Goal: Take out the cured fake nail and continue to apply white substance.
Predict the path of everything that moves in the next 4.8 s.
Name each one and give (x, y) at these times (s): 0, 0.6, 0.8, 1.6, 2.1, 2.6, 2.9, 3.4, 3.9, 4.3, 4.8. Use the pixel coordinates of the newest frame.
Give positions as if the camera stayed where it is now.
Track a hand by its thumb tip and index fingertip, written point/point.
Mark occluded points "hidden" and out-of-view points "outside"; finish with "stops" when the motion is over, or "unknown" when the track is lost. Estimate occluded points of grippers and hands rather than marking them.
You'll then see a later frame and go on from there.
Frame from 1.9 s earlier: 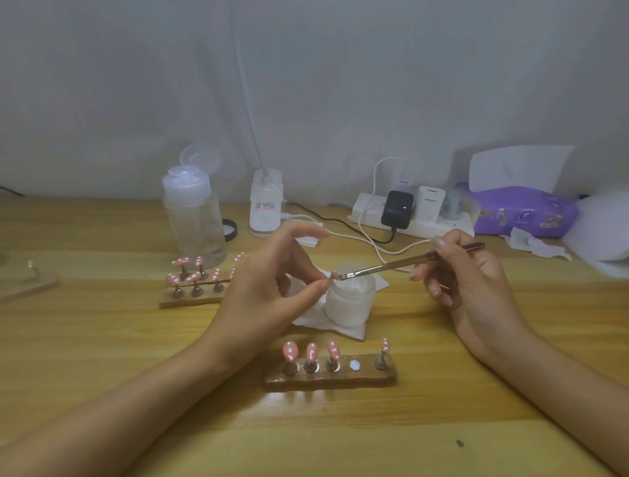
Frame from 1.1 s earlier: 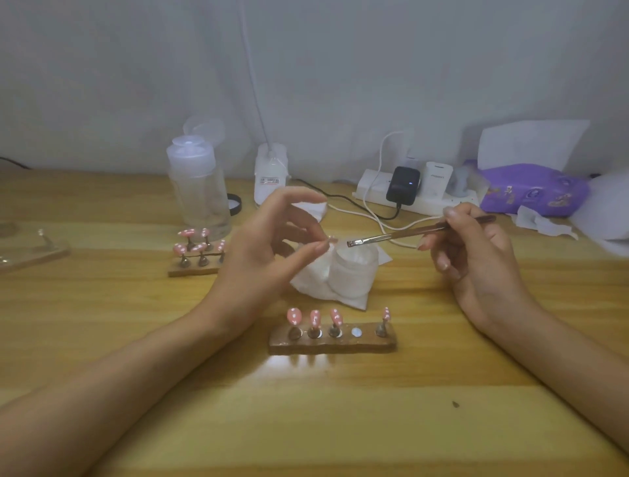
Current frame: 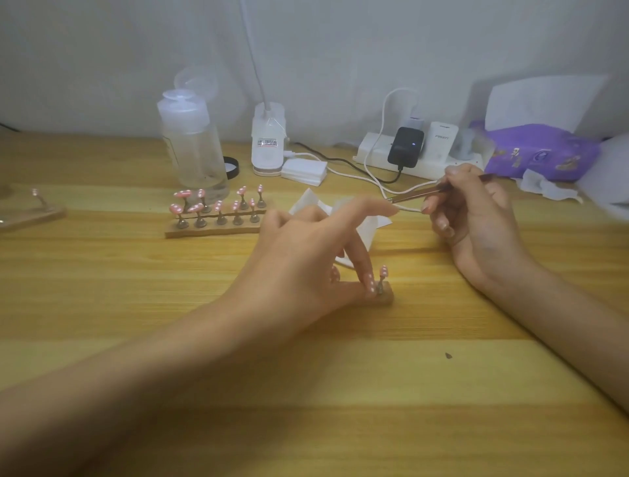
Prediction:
thin brown nail brush: (425, 192) (425, 191) (421, 193) (404, 173) (422, 172) (426, 187) (419, 186) (415, 188) stops
pink dotted fake nail on metal peg: (370, 284) (354, 280) stops
small pink dotted fake nail on metal peg: (382, 278) (384, 276) (384, 277) (334, 194) (333, 199) (330, 205) (333, 211) stops
left hand: (397, 286)/(410, 209) (399, 283)/(410, 207) (401, 280)/(421, 202) (335, 189)/(330, 129) (333, 196)/(320, 143) (326, 208)/(319, 157) (330, 214)/(324, 162) (331, 212)/(328, 162) (332, 210)/(330, 163) stops
right hand: (447, 165)/(450, 185) (450, 165)/(452, 184) (450, 163)/(450, 184) (406, 138)/(414, 166) (442, 129)/(441, 158) (460, 155)/(450, 178) (452, 161)/(449, 181) (444, 162)/(444, 180) stops

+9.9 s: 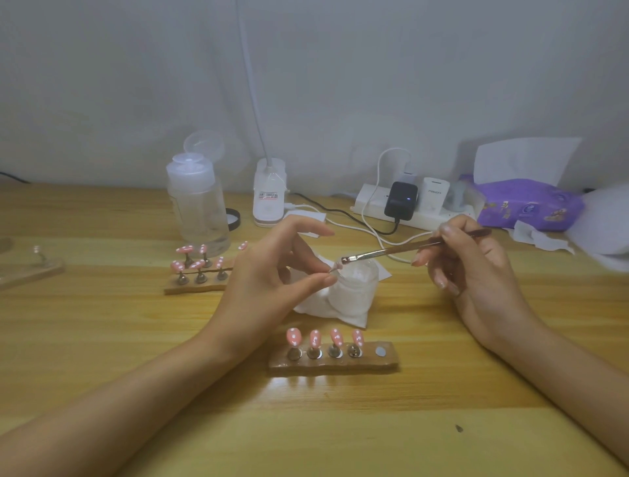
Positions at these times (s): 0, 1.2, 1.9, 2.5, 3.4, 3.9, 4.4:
thin brown nail brush: (416, 246) (451, 245) (430, 235) (408, 254) (413, 253) (414, 254) (421, 249)
right hand: (442, 222)/(441, 241) (475, 218)/(479, 234) (456, 217)/(461, 225) (437, 225)/(437, 245) (441, 227)/(442, 247) (440, 229)/(443, 248) (450, 225)/(450, 245)

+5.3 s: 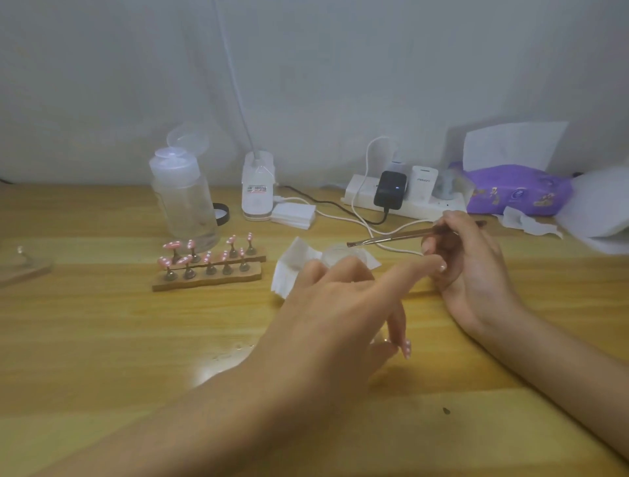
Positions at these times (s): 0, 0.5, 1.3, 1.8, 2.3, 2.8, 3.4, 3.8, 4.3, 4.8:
thin brown nail brush: (417, 234) (423, 232) (433, 234) (435, 233) (450, 230) (463, 227) (435, 228) (422, 228) (415, 225) (384, 225)
pink dotted fake nail on metal peg: (343, 331) (343, 331) (343, 331) (343, 331) (343, 331) (343, 331) (343, 331) (343, 331) (354, 334) (340, 356)
small pink dotted fake nail on metal peg: (405, 347) (376, 332) (373, 334) (373, 334) (373, 334) (373, 334) (373, 334) (373, 334) (384, 337) (373, 363)
wooden holder with pink dotted nails: (321, 346) (321, 346) (321, 346) (321, 346) (321, 346) (321, 346) (332, 349) (335, 349) (336, 347) (320, 363)
left hand: (400, 342)/(458, 257) (388, 344)/(413, 218) (290, 283)/(280, 212) (353, 291)/(358, 194) (349, 287)/(351, 194) (322, 255)/(318, 168) (295, 361)/(296, 281) (295, 340)/(298, 282) (306, 364)/(316, 275) (281, 371)/(298, 290)
right hand: (442, 209)/(437, 226) (443, 211)/(441, 225) (458, 204)/(460, 223) (465, 194)/(462, 219) (467, 213)/(465, 207) (487, 203)/(487, 203) (465, 207)/(462, 215) (455, 196)/(448, 216) (440, 200)/(440, 218) (405, 217)/(388, 216)

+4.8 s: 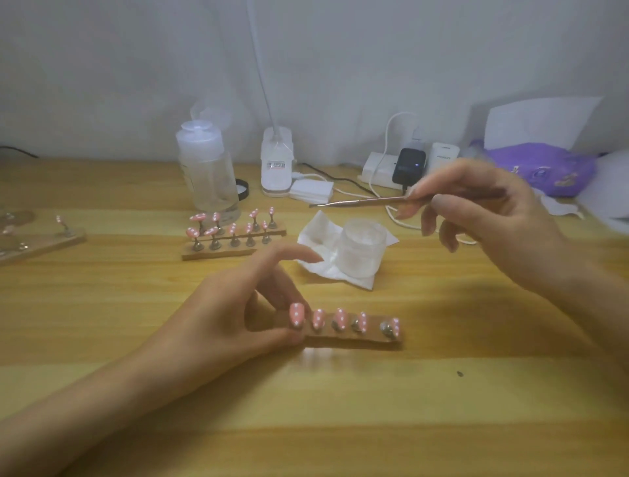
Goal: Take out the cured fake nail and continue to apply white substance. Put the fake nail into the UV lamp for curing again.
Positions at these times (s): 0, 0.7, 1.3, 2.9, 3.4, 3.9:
thin brown nail brush: (405, 200) (449, 256) (415, 272) stops
pink dotted fake nail on metal peg: (361, 322) (346, 319) (368, 320) (618, 235) stops
small pink dotted fake nail on metal peg: (393, 328) (378, 325) (399, 323) outside stops
wooden holder with pink dotted nails: (340, 329) (328, 332) (347, 331) (595, 237) stops
left hand: (306, 333)/(324, 259) (296, 334)/(309, 250) (310, 341)/(336, 271) unknown
right hand: (430, 189)/(413, 188) (461, 278)/(434, 257) (391, 349)/(376, 312) unknown

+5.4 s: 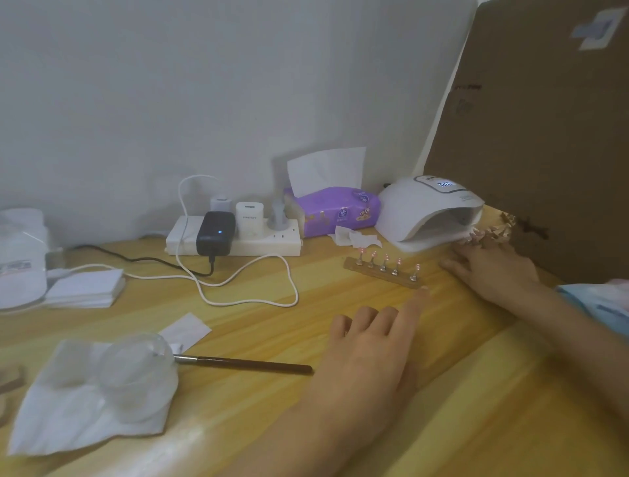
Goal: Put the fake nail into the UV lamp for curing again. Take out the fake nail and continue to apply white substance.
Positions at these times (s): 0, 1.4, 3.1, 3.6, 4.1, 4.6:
wooden holder with pink dotted nails: (383, 273) (383, 273) hidden hidden (439, 229) (439, 229)
right hand: (443, 259)/(454, 248) (474, 241)/(460, 240) unknown

